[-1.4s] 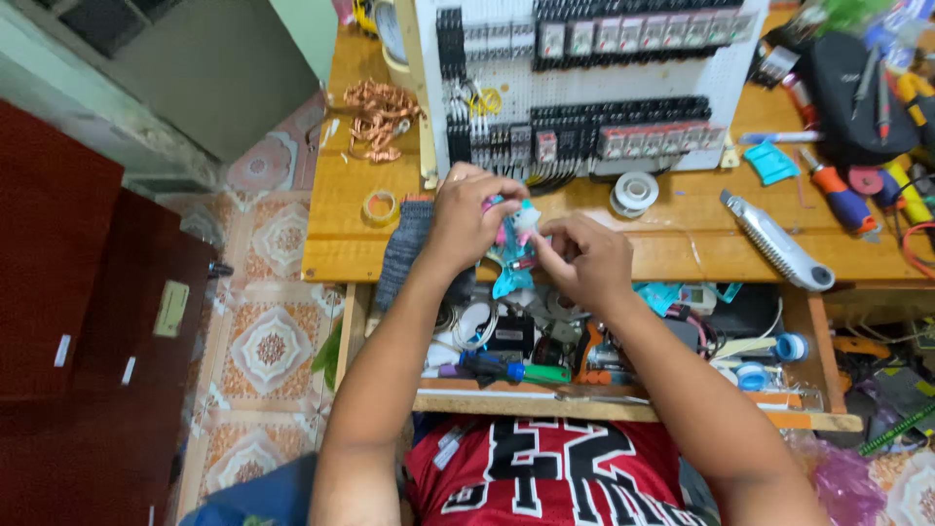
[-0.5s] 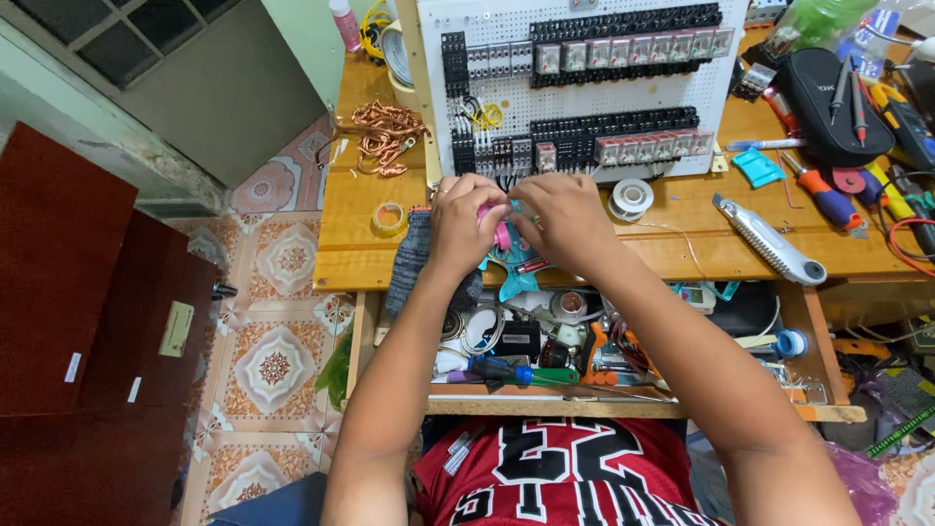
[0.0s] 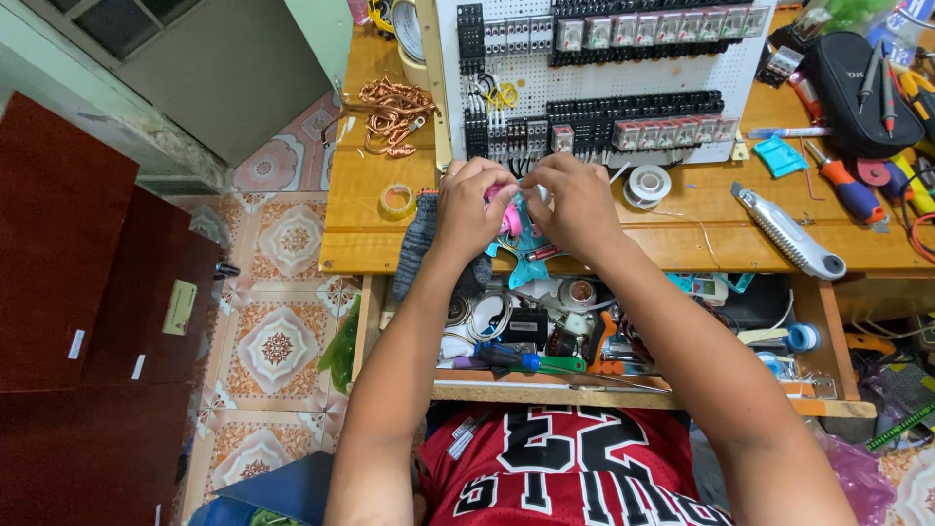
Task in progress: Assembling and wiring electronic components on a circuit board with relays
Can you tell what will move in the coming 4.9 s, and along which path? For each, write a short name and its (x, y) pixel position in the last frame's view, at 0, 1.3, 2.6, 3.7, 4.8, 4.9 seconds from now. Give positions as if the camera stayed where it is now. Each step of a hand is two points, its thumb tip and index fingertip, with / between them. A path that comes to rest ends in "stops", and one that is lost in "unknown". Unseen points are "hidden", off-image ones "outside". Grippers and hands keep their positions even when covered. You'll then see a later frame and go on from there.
left hand: (514, 187)/(515, 187) (501, 196)/(493, 161) (504, 195)/(501, 183) stops

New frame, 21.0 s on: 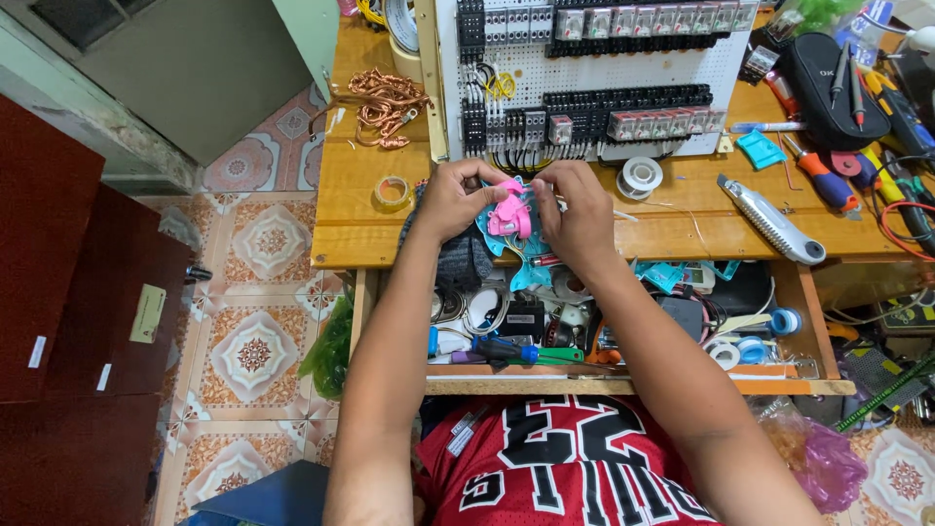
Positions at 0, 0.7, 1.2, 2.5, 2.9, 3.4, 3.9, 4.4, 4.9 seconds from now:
teal fish-shaped toy shell: (530, 247) (531, 248) (534, 248) (542, 245) (543, 243) (539, 243) (540, 243) (540, 245) (550, 243)
pink plastic toy mechanism: (510, 212) (511, 213) (512, 213) (523, 205) (522, 206) (520, 203) (518, 202) (519, 204) (527, 205)
left hand: (513, 192)/(507, 182) (515, 193)/(510, 182) (518, 186)/(514, 173) (549, 186)/(546, 180) (547, 184)/(544, 183) (540, 182)/(538, 184) (532, 179)/(530, 182) (536, 182)/(533, 184) (563, 214)/(564, 167)
right hand: (540, 178)/(537, 182) (552, 179)/(543, 176) (553, 180)/(550, 176) (550, 196)/(551, 178) (553, 196)/(552, 177) (549, 203)/(553, 175) (547, 206)/(553, 178) (574, 206)/(569, 167) (575, 198)/(572, 198)

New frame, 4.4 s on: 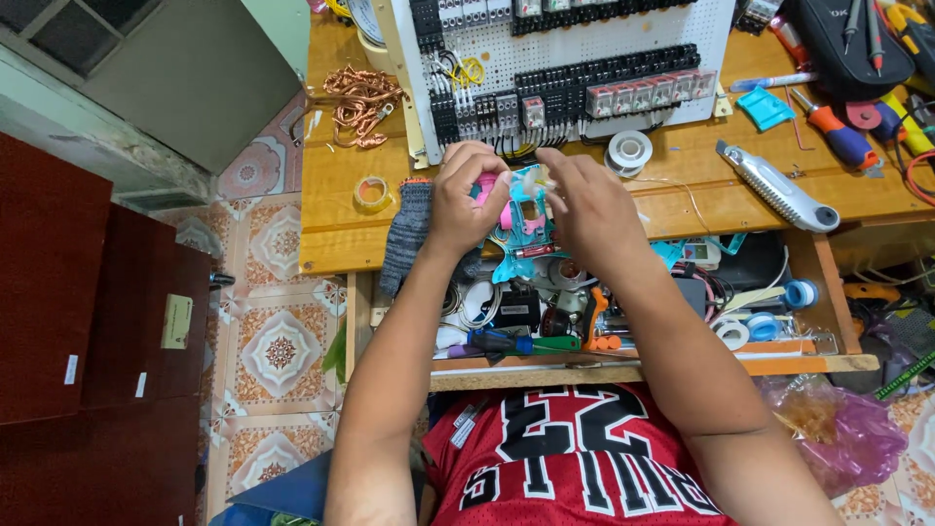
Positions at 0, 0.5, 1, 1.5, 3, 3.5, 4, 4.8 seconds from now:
left hand: (506, 172)/(504, 174) (533, 204)/(532, 154) (541, 201)/(540, 166) (542, 211)/(526, 149) (529, 215)/(516, 144) (528, 215)/(518, 146) (517, 206)/(517, 150) (518, 193)/(517, 180)
right hand: (552, 192)/(541, 152) (549, 184)/(546, 185) (550, 179)/(545, 184) (553, 173)/(551, 171) (528, 192)/(528, 163) (532, 185)/(532, 160) (530, 176)/(528, 164) (526, 173)/(532, 167)

